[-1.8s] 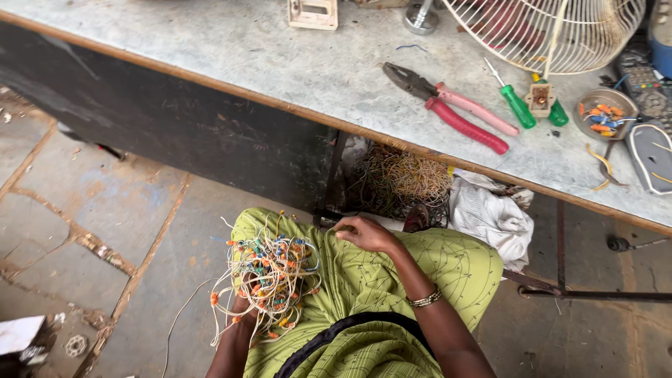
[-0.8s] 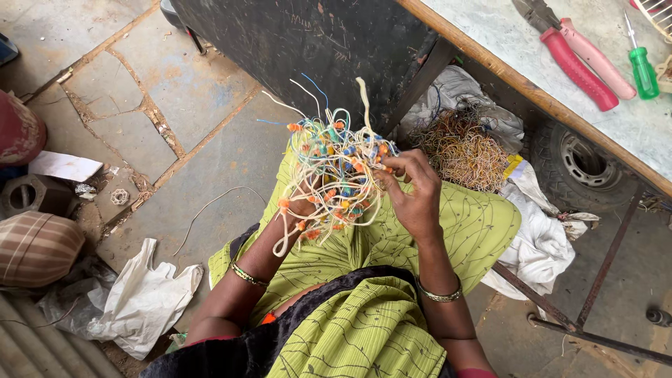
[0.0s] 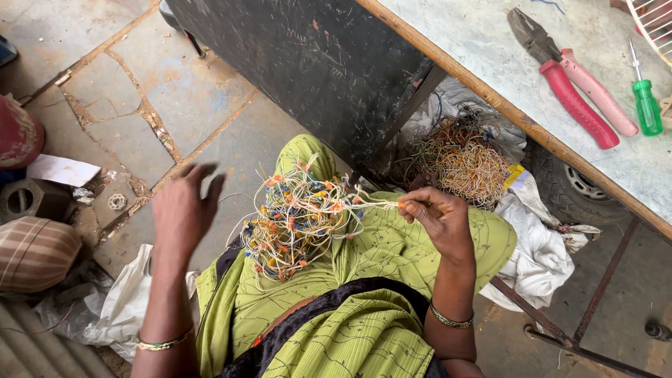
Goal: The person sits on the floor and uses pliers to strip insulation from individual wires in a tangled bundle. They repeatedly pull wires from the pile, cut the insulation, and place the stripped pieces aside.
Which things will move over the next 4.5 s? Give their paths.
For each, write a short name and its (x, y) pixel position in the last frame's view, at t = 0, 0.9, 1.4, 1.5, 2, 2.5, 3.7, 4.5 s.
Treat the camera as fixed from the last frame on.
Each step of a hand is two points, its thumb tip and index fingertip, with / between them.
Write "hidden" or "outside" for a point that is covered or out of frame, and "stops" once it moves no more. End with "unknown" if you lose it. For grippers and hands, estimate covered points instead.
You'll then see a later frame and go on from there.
tangled wire bundle with orange and blue caps: (299, 218) (288, 179) stops
short white wire with orange cap: (384, 204) (389, 190) (385, 191) (378, 190) (371, 192) (374, 187) (374, 183) (384, 189)
left hand: (231, 187)/(224, 176) (372, 185)/(380, 172) (374, 195)/(374, 190) (372, 186)/(371, 183) (368, 183)/(375, 184) (369, 182)/(366, 174) (366, 192)/(365, 194) (379, 188)/(377, 193)
right hand: (409, 206)/(405, 201) (405, 188)/(401, 191) (395, 187)/(391, 193) (387, 193)/(385, 197) (382, 195)/(379, 194) (383, 194)/(381, 191) (378, 190)/(377, 192) (390, 193)/(391, 183)

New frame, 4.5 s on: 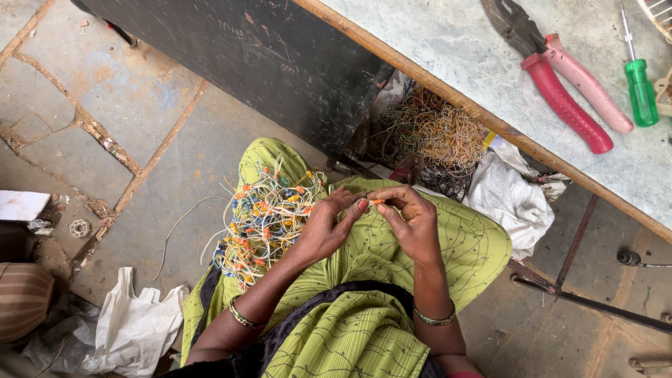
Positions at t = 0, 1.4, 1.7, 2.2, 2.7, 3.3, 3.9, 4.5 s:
pliers with red and pink handles: (549, 65) (549, 65) (549, 65) (549, 65) (549, 65) (542, 66) (409, 233) (384, 244)
short white wire with orange cap: (372, 203) (376, 195) (380, 198) (374, 201) (368, 221) (361, 216) (355, 195) (345, 189)
left hand: (366, 205)/(365, 205) (366, 206)/(367, 189) (365, 207)/(358, 215) (360, 213)/(360, 211) (356, 228)/(354, 227) (349, 222)/(344, 219) (344, 202)/(341, 204) (334, 201)/(332, 196)
right hand: (379, 206)/(379, 196) (382, 197)/(390, 192) (390, 197)/(399, 195) (394, 200)/(396, 193) (585, 144)/(589, 141) (523, 113)/(552, 89) (426, 252)/(408, 251) (404, 253)/(389, 269)

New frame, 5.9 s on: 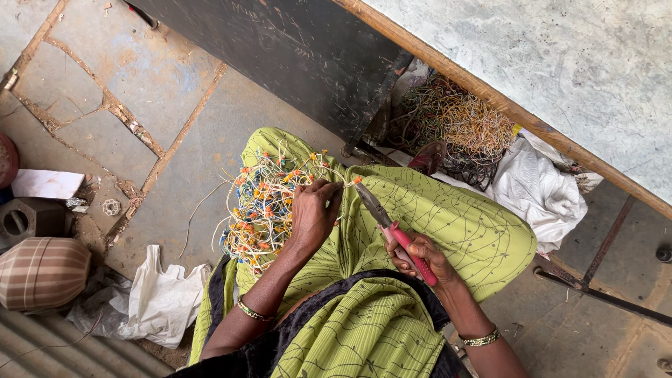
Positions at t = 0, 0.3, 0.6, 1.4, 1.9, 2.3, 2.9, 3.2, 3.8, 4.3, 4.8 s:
pliers with red and pink handles: (394, 230) (397, 230) (410, 219) (398, 224) (381, 247) (388, 235) (388, 228) (389, 228) (388, 228) (382, 234) (364, 230)
short white wire with orange cap: (353, 182) (354, 180) (356, 181) (352, 179) (348, 180) (352, 183) (354, 185) (350, 185) (361, 191) (369, 195) hidden
left hand: (340, 193)/(339, 184) (342, 190)/(341, 183) (344, 193)/(343, 187) (341, 188)/(338, 184) (337, 189)/(334, 186) (339, 189)/(339, 185) (342, 193)/(343, 188) (338, 192)/(339, 189) (354, 207)/(354, 205) (362, 200)/(354, 208) (364, 199)/(356, 206)
right hand: (413, 248)/(393, 246) (430, 230)/(396, 250) (431, 234)/(412, 240) (425, 222)/(400, 246) (392, 256)/(384, 252) (396, 248)/(392, 253) (411, 250)/(392, 253) (415, 249)/(393, 255) (401, 252)/(392, 254) (397, 245)/(389, 247) (364, 265)/(377, 229)

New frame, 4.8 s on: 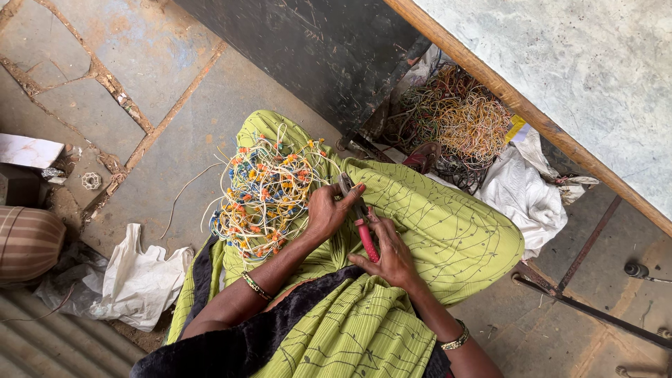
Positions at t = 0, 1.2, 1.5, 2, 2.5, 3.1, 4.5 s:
pliers with red and pink handles: (360, 219) (382, 204) (383, 210) (383, 227) (378, 228) (379, 231) (385, 218)
short white wire with orange cap: hidden (357, 168) (361, 175) (361, 195) (356, 195) (357, 202) hidden
left hand: (360, 190)/(351, 196) (344, 186)/(343, 180) (349, 191)/(349, 185) (352, 199)/(351, 196) (349, 200)/(347, 202) (350, 207)/(349, 213) (332, 197)/(327, 208)
right hand: (355, 255)/(371, 220) (382, 231)/(383, 201) (383, 227)/(382, 204) (377, 251)/(369, 230) (374, 252)/(369, 244) (391, 247)/(365, 231) (407, 229)/(368, 225)

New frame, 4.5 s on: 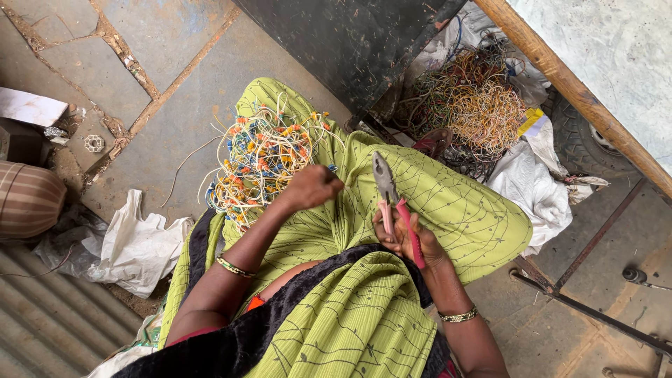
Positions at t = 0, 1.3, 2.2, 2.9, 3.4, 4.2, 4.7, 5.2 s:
pliers with red and pink handles: (395, 208) (405, 206) (414, 199) (403, 200) (398, 199) (381, 195) (372, 197) (401, 179)
short white wire with orange cap: hidden (356, 185) (373, 198) stops
left hand: (341, 185)/(335, 195) (356, 188)/(360, 180) (253, 119)/(249, 98) (314, 186)/(307, 188) (344, 223)/(342, 214) (352, 236)/(352, 219) (352, 240)/(349, 230) (278, 201)/(272, 192)
right hand: (417, 219)/(376, 215) (429, 211)/(381, 213) (429, 211)/(388, 205) (425, 197)/(381, 198) (395, 222)/(380, 197) (368, 224)/(363, 197) (367, 222)/(357, 202) (389, 195)/(381, 181)

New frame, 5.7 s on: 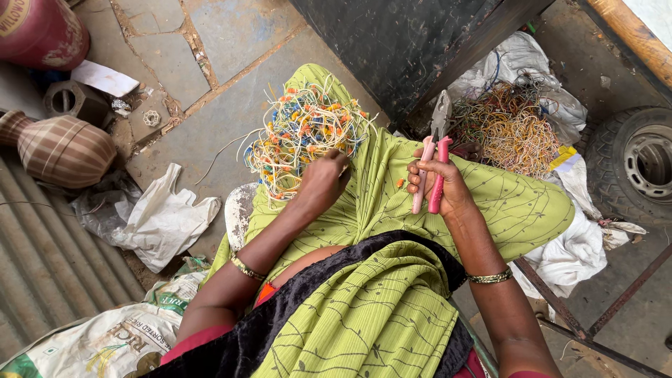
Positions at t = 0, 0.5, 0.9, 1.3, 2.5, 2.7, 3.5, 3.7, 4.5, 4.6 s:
pliers with red and pink handles: (436, 150) (435, 149) (434, 149) (411, 147) (412, 150) (411, 151) (417, 151) (417, 152) (410, 173) (410, 171)
short white wire with orange cap: hidden hidden (348, 149) (389, 173) (383, 179) (389, 179) (390, 180) (387, 178) hidden hidden
left hand: (340, 167)/(339, 164) (342, 174)/(336, 175) (344, 164)/(344, 153) (373, 179)/(379, 167) (380, 187)/(377, 171) (379, 189)/(387, 170) (379, 184)/(381, 179) (370, 181)/(368, 177) (333, 132)/(336, 136) (337, 134)/(338, 136)
right hand: (422, 163)/(416, 152) (420, 162)/(418, 152) (417, 162)/(415, 152) (390, 181)/(395, 153) (395, 181)/(397, 156) (396, 181)/(397, 155) (399, 182)/(401, 157) (399, 180)/(402, 156) (411, 184)/(396, 176) (409, 184)/(395, 180)

